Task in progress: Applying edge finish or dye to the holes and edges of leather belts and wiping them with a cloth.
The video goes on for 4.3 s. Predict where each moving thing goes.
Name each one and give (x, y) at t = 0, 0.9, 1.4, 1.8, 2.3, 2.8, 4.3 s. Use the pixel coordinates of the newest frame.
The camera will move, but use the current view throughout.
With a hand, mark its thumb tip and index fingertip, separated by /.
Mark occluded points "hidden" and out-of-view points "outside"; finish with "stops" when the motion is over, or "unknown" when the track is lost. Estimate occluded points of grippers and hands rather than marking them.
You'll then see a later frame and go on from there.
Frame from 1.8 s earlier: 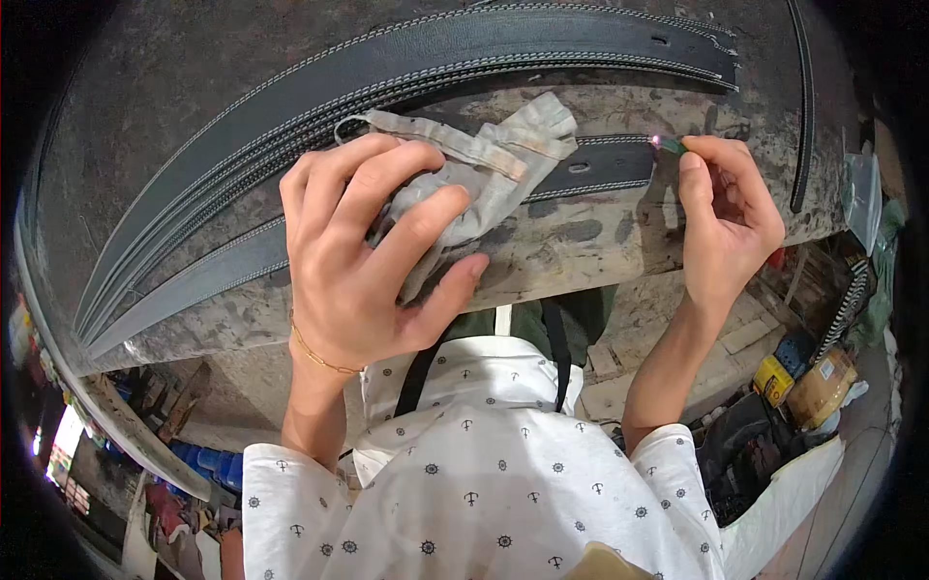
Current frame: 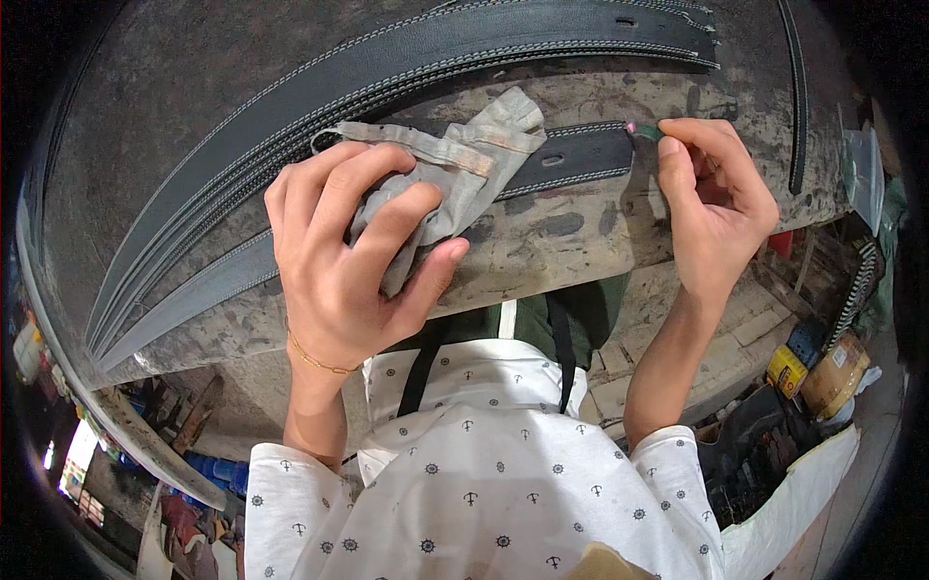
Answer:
gray cloth rag: hidden (438, 174) (449, 140) (611, 117) (604, 112) (609, 126) (345, 93)
small green stick tool with glowing tip: (650, 132) (646, 128) (709, 109) (753, 112) (735, 214) (738, 214) (702, 124)
right hand: (662, 140)/(665, 125) (658, 137)/(659, 121) (719, 126)/(719, 99) (759, 131)/(755, 101) (745, 236)/(755, 230) (753, 232)/(758, 228) (710, 139)/(711, 141)

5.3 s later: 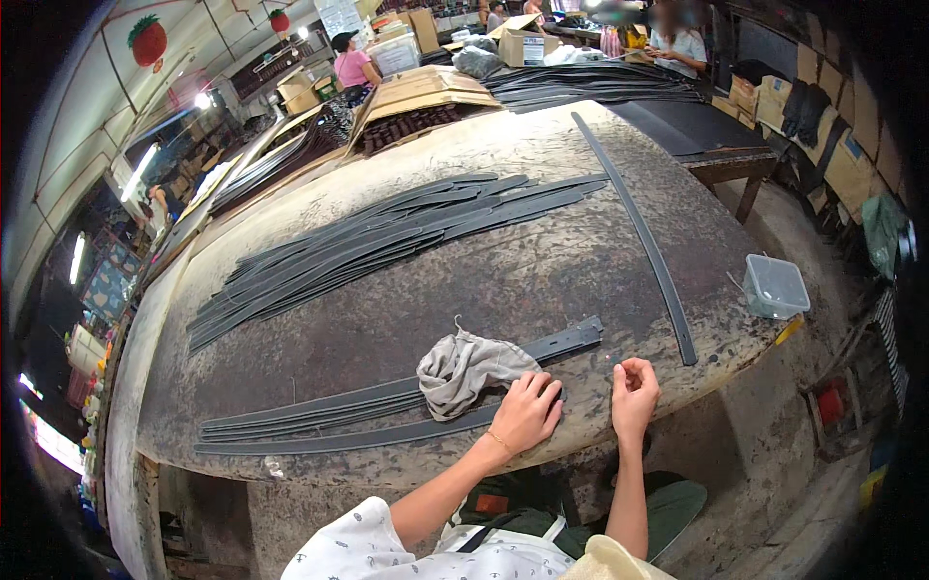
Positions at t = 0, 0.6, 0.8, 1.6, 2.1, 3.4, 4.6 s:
small green stick tool with glowing tip: (615, 365) (617, 366) (618, 364) (622, 359) (619, 366) (612, 366) (600, 380)
black stitched leather belt: (380, 438) (377, 436) (379, 436) (402, 441) (375, 440) (416, 427) (429, 425)
left hand: (559, 404)/(559, 384) (528, 414)/(527, 403) (531, 414)/(531, 404) (581, 432)/(575, 408) (473, 441)/(474, 421) (561, 399)/(559, 393) (561, 411)/(560, 405)
right hand: (620, 365)/(623, 366) (618, 365)/(622, 367) (620, 365)/(623, 365) (624, 362)/(627, 363) (623, 367)/(625, 368) (617, 369)/(620, 369) (605, 385)/(605, 379)

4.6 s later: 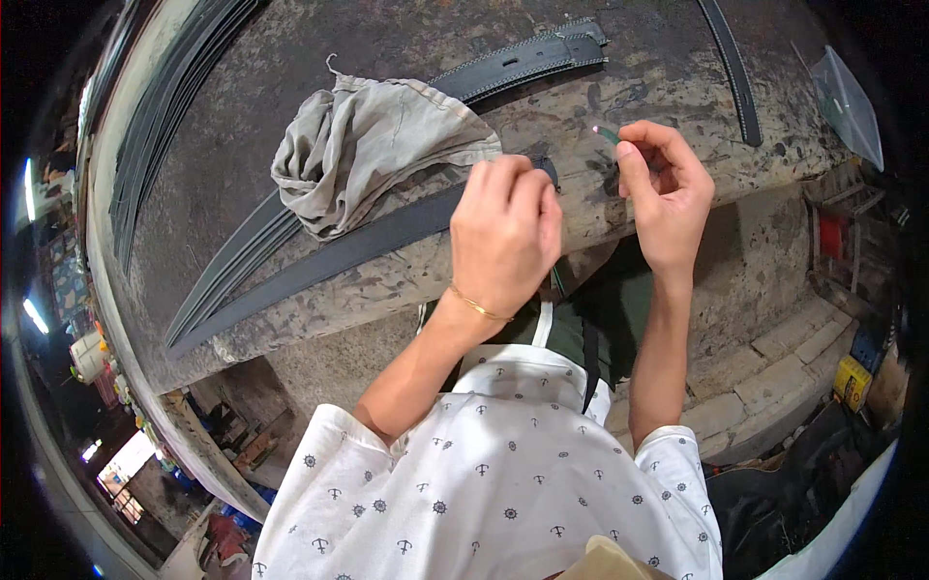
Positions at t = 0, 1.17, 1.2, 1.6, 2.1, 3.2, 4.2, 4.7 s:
gray cloth rag: (370, 148) (370, 148) (370, 148) (376, 138) (394, 135) (534, 126) (466, 134) (463, 141)
small green stick tool with glowing tip: (608, 135) (566, 165) (564, 165) (564, 160) (571, 156) (750, 184) (743, 156) (587, 144)
left hand: (541, 185)/(539, 177) (515, 188)/(516, 174) (505, 186)/(508, 173) (344, 159)/(315, 139) (356, 158)/(330, 146) (567, 194)/(562, 151) (442, 153)/(444, 120) (500, 208)/(529, 167)
right hand: (618, 145)/(619, 134) (587, 169)/(586, 156) (586, 168)/(585, 155) (583, 162)/(581, 152) (584, 159)/(584, 150) (744, 196)/(752, 180) (759, 173)/(749, 145) (597, 138)/(588, 128)

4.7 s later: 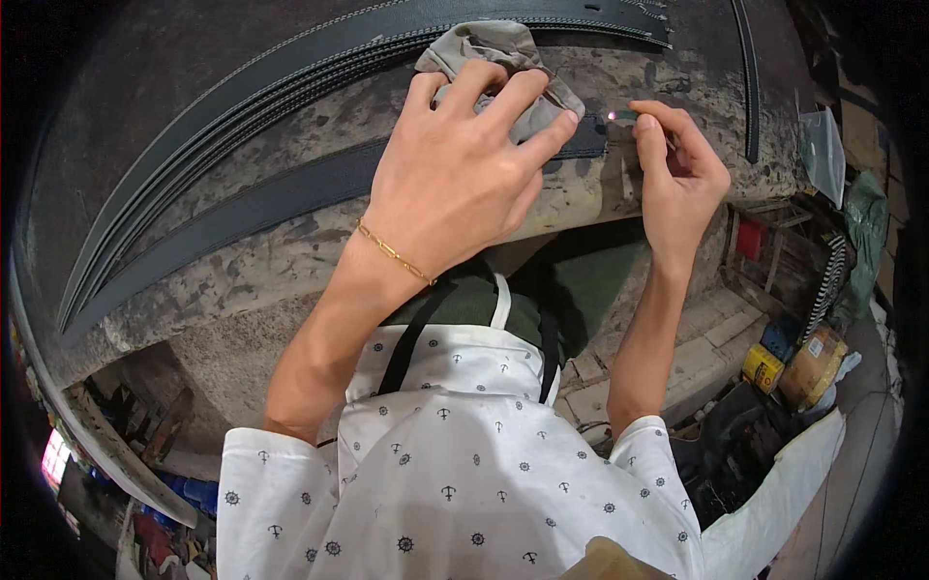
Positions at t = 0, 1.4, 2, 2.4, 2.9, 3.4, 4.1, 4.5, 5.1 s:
gray cloth rag: (493, 70) hidden (497, 69) (499, 69) (511, 76) (550, 73) (508, 38) (494, 36) (526, 92)
small green stick tool with glowing tip: (626, 116) (616, 118) (621, 115) (617, 116) (662, 99) (673, 96) (668, 95) (661, 112) (617, 137)
right hand: (640, 113)/(632, 101) (631, 118)/(626, 105) (635, 118)/(631, 105) (632, 118)/(628, 105) (672, 106)/(666, 91) (690, 105)/(679, 86) (683, 107)/(676, 86) (675, 122)/(671, 108) (633, 137)/(630, 127)

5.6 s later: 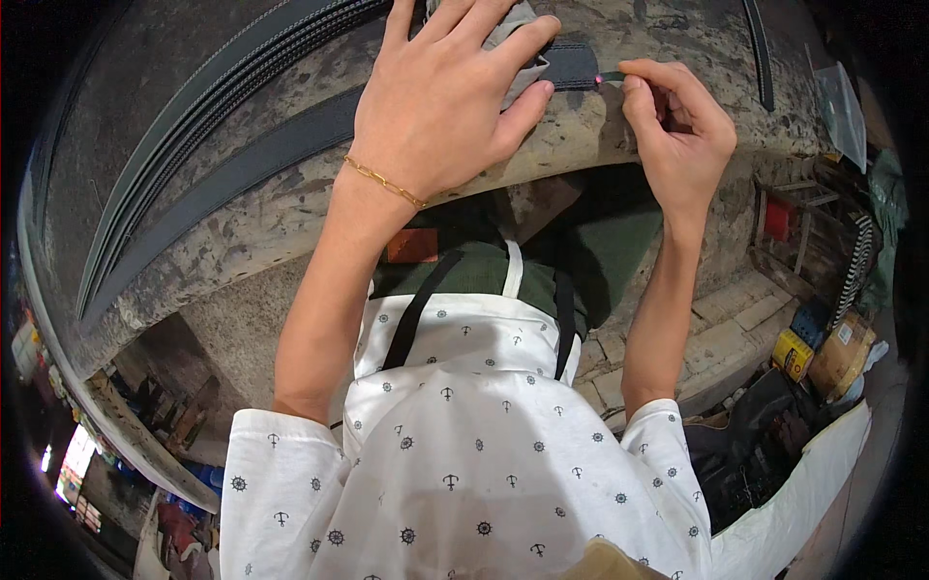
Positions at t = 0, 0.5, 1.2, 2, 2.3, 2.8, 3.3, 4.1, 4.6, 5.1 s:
gray cloth rag: (508, 35) (509, 34) (519, 23) (500, 50) (497, 52) (498, 53) (496, 51) (495, 45) (591, 57) (429, 19)
small green stick tool with glowing tip: (613, 77) (623, 75) (650, 70) (613, 81) (616, 79) (608, 81) (616, 78) (677, 62) (720, 57) (711, 61)
right hand: (629, 77)/(627, 66) (640, 74)/(636, 63) (670, 67)/(666, 53) (629, 84)/(625, 73) (631, 81)/(627, 70) (627, 83)/(623, 72) (632, 81)/(629, 68) (690, 70)/(687, 49) (732, 69)/(718, 45) (724, 69)/(712, 45)

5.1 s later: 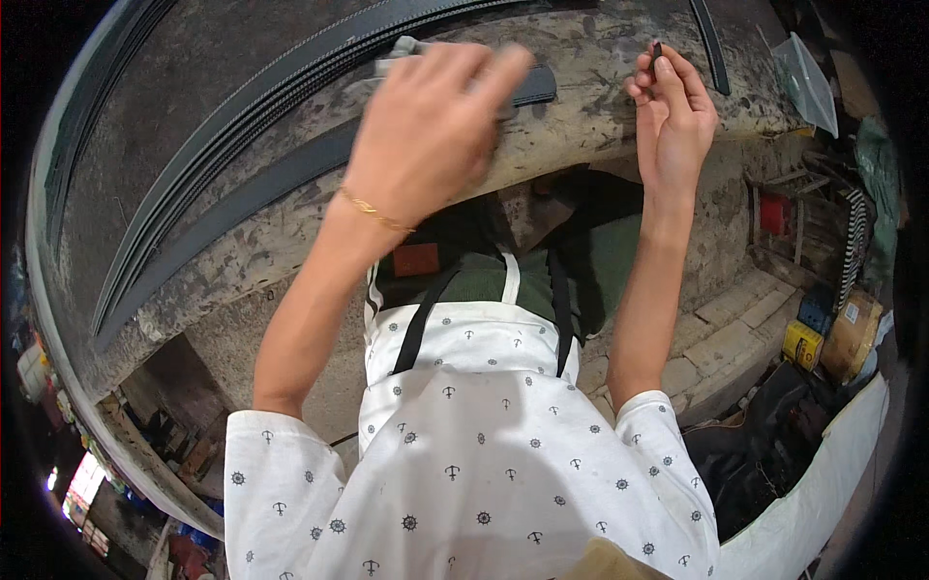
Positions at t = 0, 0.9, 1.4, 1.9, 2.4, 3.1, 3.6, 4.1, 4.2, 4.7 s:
gray cloth rag: (414, 58) (431, 69) (429, 69) (427, 69) (427, 71) (479, 101) (480, 100) (481, 100) (481, 101) (485, 86)
small green stick tool with glowing tip: (656, 58) (616, 54) (616, 54) (603, 69) (607, 62) (560, 67) (558, 68) (566, 65) (562, 67) (602, 47)
left hand: (483, 119)/(512, 63) (534, 130)/(545, 88) (541, 121)/(540, 70) (541, 121)/(538, 67) (541, 118)/(539, 70) (470, 115)/(478, 77) (469, 116)/(479, 77) (469, 116)/(479, 76) (469, 117)/(479, 76) (495, 119)/(490, 74)
right hand: (668, 63)/(655, 44) (633, 61)/(623, 45) (628, 62)/(619, 45) (615, 71)/(606, 59) (618, 64)/(609, 51) (575, 68)/(572, 58) (575, 68)/(572, 57) (580, 66)/(577, 57) (580, 67)/(578, 57) (614, 54)/(608, 42)

